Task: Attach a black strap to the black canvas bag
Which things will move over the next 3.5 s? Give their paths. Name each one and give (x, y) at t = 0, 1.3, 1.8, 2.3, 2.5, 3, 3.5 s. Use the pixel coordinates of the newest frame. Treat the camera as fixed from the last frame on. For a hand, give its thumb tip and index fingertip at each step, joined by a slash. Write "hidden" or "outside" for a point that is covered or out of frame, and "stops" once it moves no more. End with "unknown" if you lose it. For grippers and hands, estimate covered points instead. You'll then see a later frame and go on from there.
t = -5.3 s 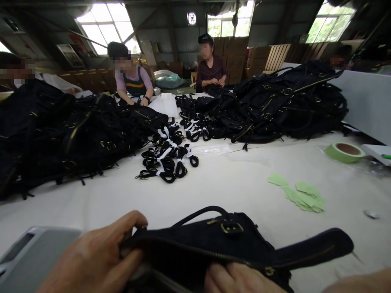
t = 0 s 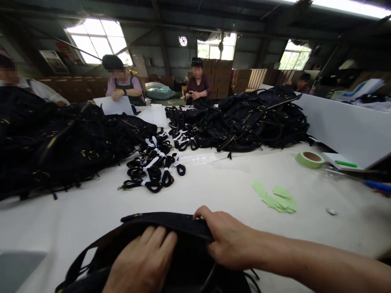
black canvas bag: (177, 256) (196, 215) (195, 220) (194, 226) (186, 231) (186, 245) (192, 263)
right hand: (211, 245)/(195, 223) (215, 224)/(208, 198) (250, 187)/(248, 191) (246, 177)/(245, 181) (252, 163)/(252, 163) (221, 155)/(218, 155) (174, 267)/(170, 268)

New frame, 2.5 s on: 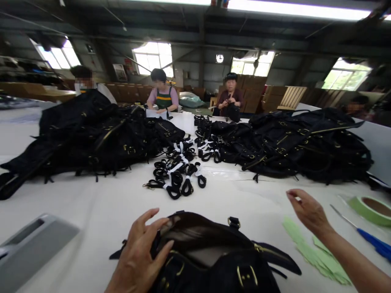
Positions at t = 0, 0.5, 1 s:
black canvas bag: (205, 260) (203, 280) outside
left hand: (167, 238)/(166, 219) (160, 246)/(162, 244) (158, 274)/(162, 268)
right hand: (290, 196)/(289, 196) (275, 192)/(270, 191) outside

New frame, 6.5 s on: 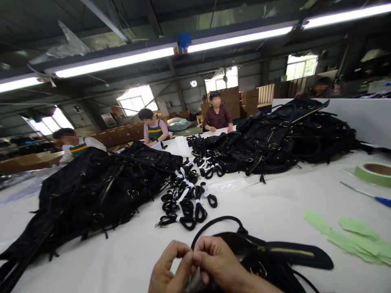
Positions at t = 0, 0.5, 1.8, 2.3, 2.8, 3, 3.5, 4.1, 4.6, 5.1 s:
black canvas bag: (247, 265) (240, 253) (225, 278) outside outside outside outside outside outside outside
coiled black strap with white wrap: (178, 219) (180, 218) outside outside outside outside outside (179, 283) (181, 281) outside
left hand: (190, 240)/(189, 254) (190, 229)/(191, 216) outside outside outside outside/(167, 292) outside outside outside outside
right hand: (190, 253)/(195, 260) (197, 250)/(195, 258) (193, 267)/(196, 278) outside outside outside outside outside outside outside

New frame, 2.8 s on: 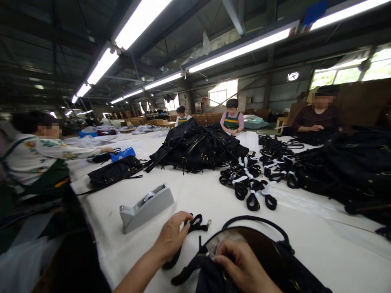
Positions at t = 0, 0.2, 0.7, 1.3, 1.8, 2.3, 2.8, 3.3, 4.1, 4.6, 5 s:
black canvas bag: (254, 265) (257, 268) (267, 275) outside (274, 289) (259, 270) (249, 263) (249, 261) (248, 261) (251, 264) (255, 268)
coiled black strap with white wrap: (183, 236) (187, 225) (202, 219) (224, 223) (226, 223) (221, 225) (213, 226) (211, 226) (211, 226) (212, 228) (215, 225)
left hand: (187, 225)/(194, 221) (207, 231)/(210, 226) (212, 216)/(206, 218) (225, 233)/(217, 227) (218, 231)/(213, 230) (220, 231)/(220, 238) (217, 239)/(221, 235) (218, 240)/(220, 237) (217, 239)/(217, 243) (217, 241)/(208, 248) (220, 238)/(209, 246)
right hand: (216, 257)/(220, 266) (211, 266)/(213, 273) (225, 237)/(224, 242) (227, 236)/(224, 242) (225, 240)/(221, 242) (223, 239)/(214, 237) (224, 236)/(222, 241) (223, 236)/(220, 241) (223, 237)/(218, 244) (225, 242)/(221, 248) (226, 242)/(220, 246)

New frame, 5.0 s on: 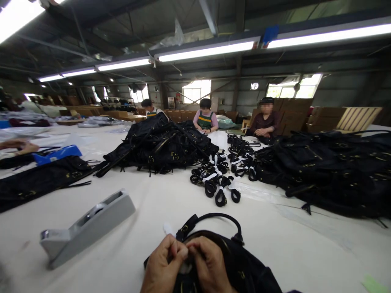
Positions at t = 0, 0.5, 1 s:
black canvas bag: (220, 269) (206, 260) (219, 266)
coiled black strap with white wrap: (182, 231) (181, 236) (178, 238)
left hand: (187, 246)/(174, 258) (184, 252)/(173, 262) (169, 228)/(163, 221)
right hand: (192, 248)/(186, 254) (189, 252)/(187, 260) (203, 240)/(201, 251)

